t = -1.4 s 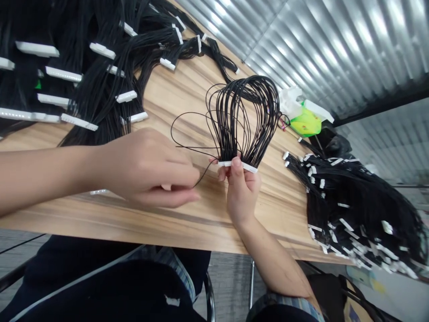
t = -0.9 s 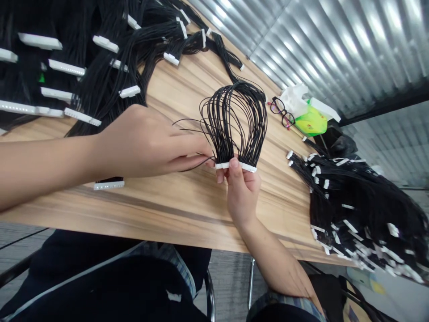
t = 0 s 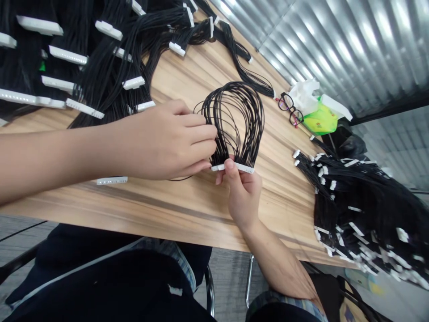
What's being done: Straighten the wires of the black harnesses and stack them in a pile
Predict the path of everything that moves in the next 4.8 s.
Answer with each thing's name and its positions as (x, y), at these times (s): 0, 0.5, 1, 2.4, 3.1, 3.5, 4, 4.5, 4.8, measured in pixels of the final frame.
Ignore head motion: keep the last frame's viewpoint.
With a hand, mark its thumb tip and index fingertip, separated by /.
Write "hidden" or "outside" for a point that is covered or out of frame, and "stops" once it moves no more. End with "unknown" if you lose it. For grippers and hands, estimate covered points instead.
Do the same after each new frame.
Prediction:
black wire harness with white connectors: (233, 123) (248, 115) (234, 123) (245, 120) (236, 125) (231, 129) (228, 130) (228, 129) (238, 123)
left hand: (210, 164)/(192, 154) (206, 193)/(194, 183) (205, 140)/(203, 153) (186, 233)/(162, 209) (206, 147)/(214, 152) (198, 152)/(212, 156) (207, 151)/(203, 155) (211, 171)/(197, 161) (196, 233)/(171, 217)
right hand: (227, 157)/(220, 168) (238, 154)/(230, 164) (230, 160)/(223, 168) (243, 155)/(234, 164) (236, 161)/(227, 170) (234, 159)/(223, 176) (226, 162)/(218, 174) (223, 160)/(215, 177) (238, 154)/(228, 171)

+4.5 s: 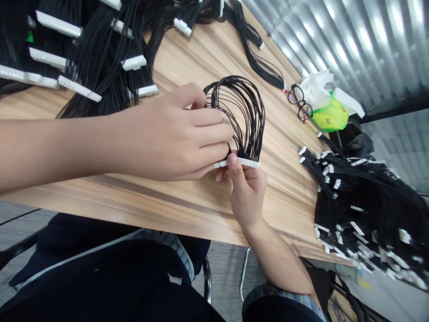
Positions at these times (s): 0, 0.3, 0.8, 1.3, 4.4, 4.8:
black wire harness with white connectors: (236, 118) (248, 111) (241, 116) (235, 121) (232, 122) (234, 118)
left hand: (216, 163)/(201, 152) (198, 228)/(172, 210) unknown
right hand: (229, 152)/(219, 170) (246, 146)/(233, 164) (241, 152)/(228, 164) (229, 152)/(221, 166) (229, 156)/(220, 170) (235, 152)/(222, 170)

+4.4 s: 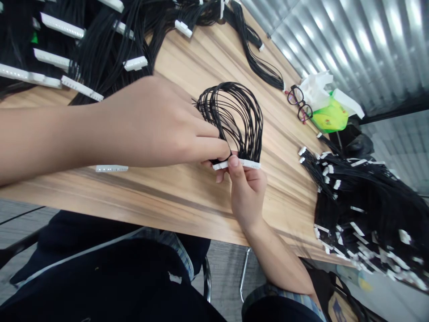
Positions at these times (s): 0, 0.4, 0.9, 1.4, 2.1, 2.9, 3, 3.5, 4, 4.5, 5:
black wire harness with white connectors: (232, 122) (233, 118) (235, 117) (232, 122) (236, 116) (241, 113) (238, 114) (234, 119) (230, 124) (231, 123) (235, 117)
left hand: (209, 129)/(208, 149) (207, 207)/(182, 177) (215, 142)/(212, 144) (202, 138)/(216, 146) (219, 167)/(196, 159) (196, 223)/(189, 202) (215, 185)/(198, 171) (211, 140)/(219, 147) (211, 130)/(214, 144) (220, 158)/(206, 148) (221, 195)/(195, 175)
right hand: (229, 155)/(220, 169) (234, 152)/(222, 169) (234, 155)/(223, 166) (234, 153)/(222, 169) (235, 150)/(221, 166) (245, 148)/(231, 164) (242, 149)/(229, 165) (236, 151)/(222, 165) (229, 152)/(219, 173) (224, 154)/(216, 176) (240, 149)/(226, 170)

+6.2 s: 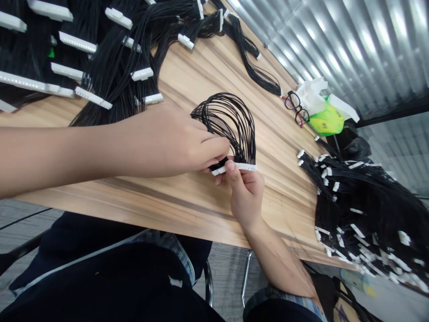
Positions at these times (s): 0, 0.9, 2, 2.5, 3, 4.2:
right hand: (226, 158)/(216, 176) (222, 159)/(215, 180) (233, 157)/(222, 176) (234, 156)/(221, 174) (238, 155)/(221, 171) (240, 152)/(225, 170)

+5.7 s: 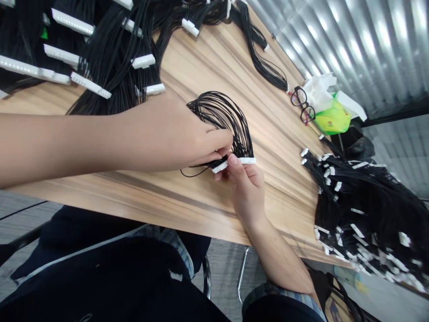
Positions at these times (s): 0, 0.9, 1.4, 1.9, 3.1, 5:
black wire harness with white connectors: (223, 125) (231, 121) (231, 126) (227, 126) (229, 121) (210, 130)
left hand: (222, 147)/(210, 146) (215, 170)/(190, 158) unknown
right hand: (228, 152)/(217, 174) (242, 149)/(231, 160) (245, 148)/(229, 158) (233, 153)/(218, 169) (237, 151)/(225, 154) (222, 151)/(216, 175)

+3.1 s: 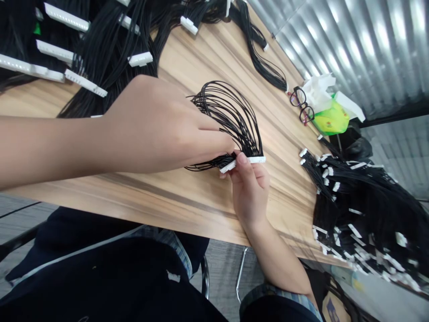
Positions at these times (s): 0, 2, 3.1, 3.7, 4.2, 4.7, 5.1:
black wire harness with white connectors: (228, 121) (208, 130) outside hidden hidden hidden hidden
left hand: (227, 131)/(204, 142) (228, 134)/(201, 137) (407, 195)/(418, 192) (250, 134)/(262, 115) unknown
right hand: (236, 151)/(223, 154) (220, 152)/(214, 175) outside/(428, 257) unknown

